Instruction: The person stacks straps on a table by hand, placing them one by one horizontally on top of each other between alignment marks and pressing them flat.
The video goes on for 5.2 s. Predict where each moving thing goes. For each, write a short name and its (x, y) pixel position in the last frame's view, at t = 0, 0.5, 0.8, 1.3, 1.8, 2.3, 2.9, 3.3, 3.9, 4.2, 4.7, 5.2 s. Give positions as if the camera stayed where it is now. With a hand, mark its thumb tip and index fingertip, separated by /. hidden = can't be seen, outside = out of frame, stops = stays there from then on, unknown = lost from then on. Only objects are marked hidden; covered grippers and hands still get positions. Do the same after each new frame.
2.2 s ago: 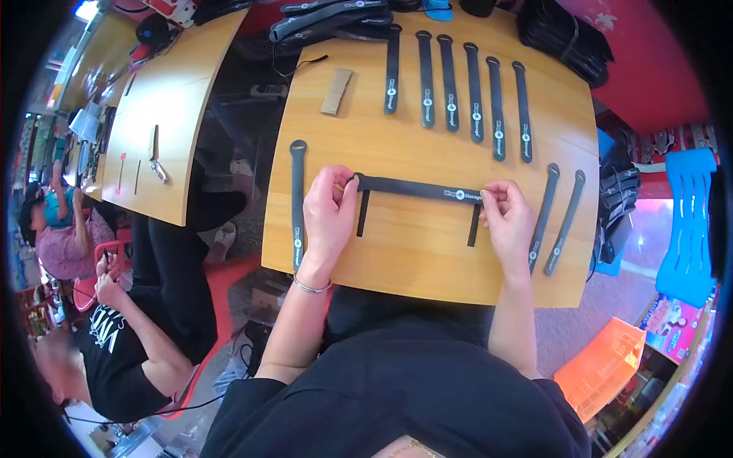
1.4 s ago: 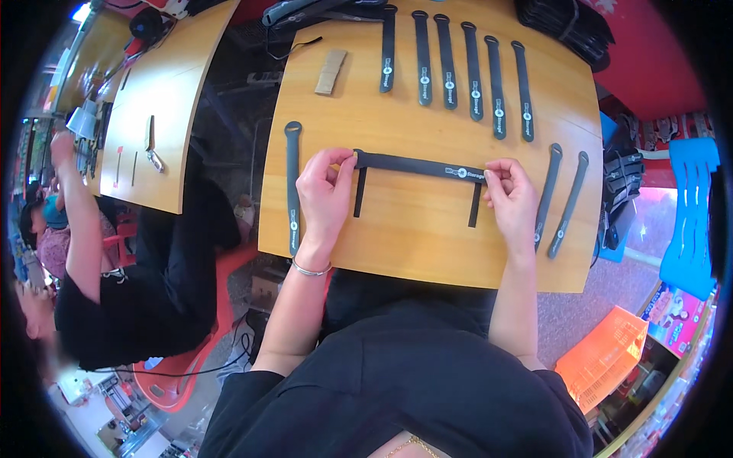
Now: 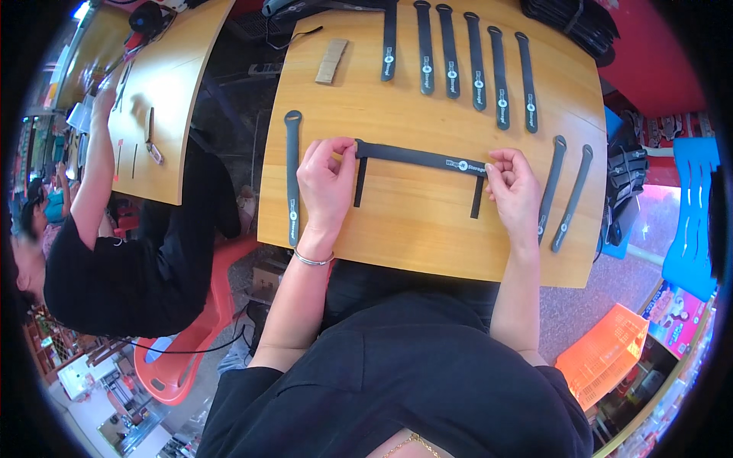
black strap with white logo: (421, 157) (421, 158) (421, 157) (420, 158) (421, 159) (422, 162) (420, 172) (420, 167) stops
black strap with white logo: (551, 189) (551, 189) (551, 189) (551, 189) (551, 189) (551, 189) (551, 189) (551, 189) (545, 192) (545, 188) (565, 222) (537, 226)
black strap with white logo: (528, 80) (528, 80) (528, 80) (528, 80) (528, 80) (528, 80) (528, 80) (528, 80) (528, 80) (528, 80) (563, 133) (541, 115)
left hand: (353, 145)/(351, 140) (353, 146)/(351, 141) (353, 145)/(352, 141) (353, 144)/(352, 140) (353, 144)/(353, 140) (353, 143)/(352, 139) (405, 191)/(413, 153) (409, 198)/(412, 154) (456, 256)/(463, 231) (463, 266)/(470, 265) (410, 220)/(418, 216) (529, 149)/(548, 139)
right hand: (491, 164)/(494, 154) (491, 166)/(493, 157) (492, 167)/(493, 157) (491, 167)/(491, 156) (489, 169)/(492, 156) (491, 168)/(500, 155) (422, 194)/(433, 154) (455, 206)/(482, 161) (543, 212)/(559, 201) (544, 212)/(556, 198) (564, 237)/(573, 222) (541, 240)/(544, 224)

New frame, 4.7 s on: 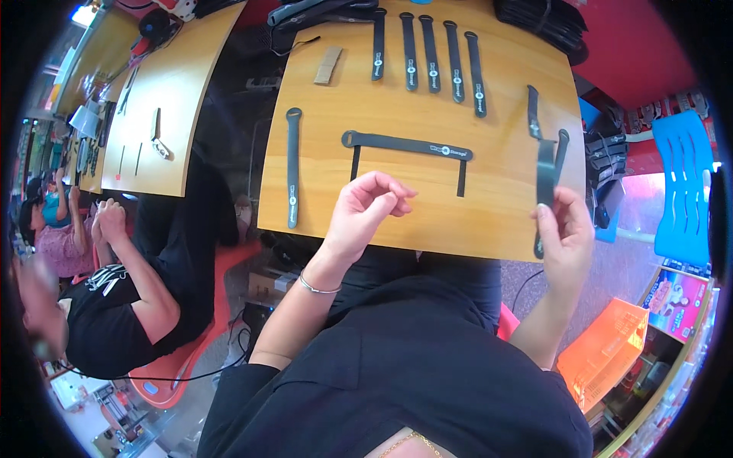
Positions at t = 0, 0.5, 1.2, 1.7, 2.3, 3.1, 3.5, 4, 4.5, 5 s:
black strap with white logo: (545, 192) (521, 202) (538, 178) (547, 179) (547, 189) (426, 181) (417, 172) (415, 165) (413, 164) (409, 157)
black strap with white logo: (533, 112) (515, 103) (507, 91) (508, 90) (517, 92) stops
left hand: (400, 194)/(407, 190) (506, 132)/(522, 122) (513, 130)/(508, 98) (509, 132)/(508, 98) (516, 117)/(528, 88) (368, 164)/(377, 156) (350, 160)/(350, 150) (346, 156)/(347, 145) (345, 154)/(343, 144) (344, 146)/(343, 139)
right hand: (544, 202)/(551, 188) (525, 213)/(527, 198) (548, 211)/(546, 203) (559, 217)/(556, 212) (563, 240)/(560, 226) (483, 196)/(478, 190) (488, 180)/(478, 166) (488, 174)/(485, 161) (481, 171)/(486, 160) (477, 167)/(489, 154)

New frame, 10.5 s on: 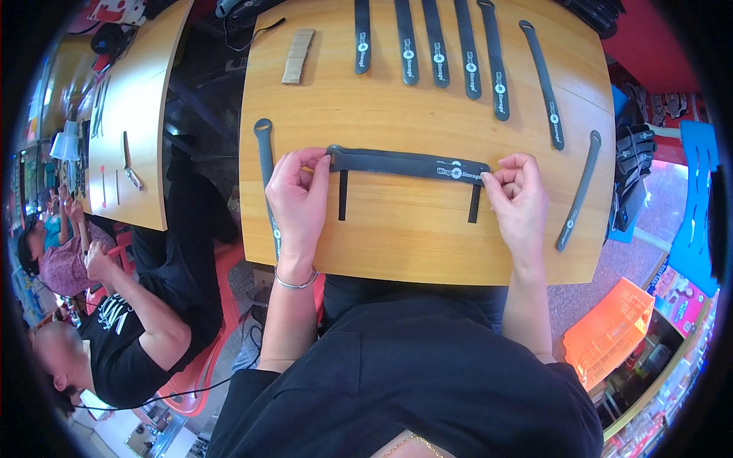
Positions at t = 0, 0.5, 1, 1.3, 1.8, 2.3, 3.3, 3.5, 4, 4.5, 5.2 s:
left hand: (326, 159)/(324, 153) (326, 159)/(324, 153) (326, 158)/(324, 153) (325, 159)/(323, 153) (327, 158)/(325, 153) (326, 157)/(324, 152) (325, 158)/(322, 152) (324, 165)/(322, 155) (435, 221)/(388, 154) (427, 212)/(379, 152) (431, 210)/(390, 148)

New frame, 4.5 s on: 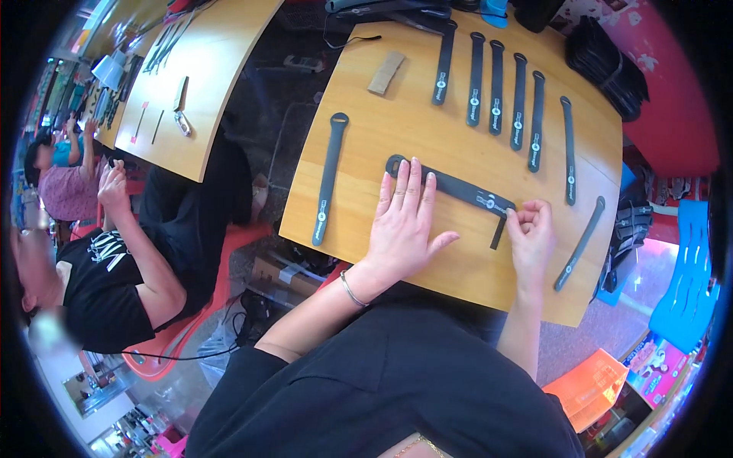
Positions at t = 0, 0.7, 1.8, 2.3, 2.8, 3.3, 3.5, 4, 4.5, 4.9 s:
left hand: (457, 231)/(431, 171) (461, 230)/(442, 171) (489, 260)/(492, 199) (482, 259)/(490, 199) (467, 250)/(470, 187) (447, 240)/(440, 170) (442, 243)/(447, 178) unknown
right hand: (513, 210)/(527, 205) (509, 206)/(524, 202) (517, 209)/(527, 205) (520, 222)/(513, 213) (488, 233)/(511, 195) (455, 234)/(482, 190) (461, 238)/(487, 193) (566, 266)/(604, 245) (496, 307)/(523, 288) (376, 353)/(329, 351)

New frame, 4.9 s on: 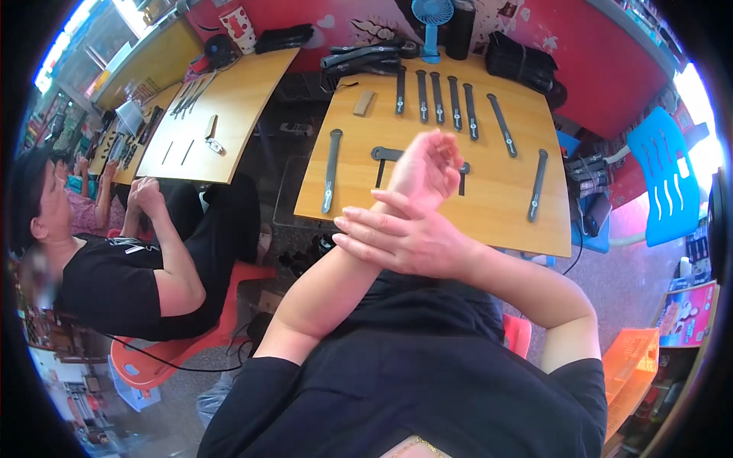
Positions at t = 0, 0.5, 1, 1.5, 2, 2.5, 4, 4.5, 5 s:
black strap with white logo: (538, 184) (538, 184) (538, 184) (543, 192) (565, 224) (425, 219) (423, 174) stops
left hand: (438, 128)/(450, 136) (490, 243)/(487, 223) (439, 219)/(451, 210) (406, 198)/(411, 201) (419, 190)/(425, 194) (400, 185)/(401, 172) (374, 163)/(373, 154) stops
right hand: (383, 246)/(344, 233) (415, 285)/(373, 237) (536, 191)/(545, 172) (538, 201)/(554, 202) (565, 233)/(572, 228) (459, 224)/(453, 214) (478, 179)/(481, 173) (478, 179)/(486, 175) (478, 178)/(487, 175)

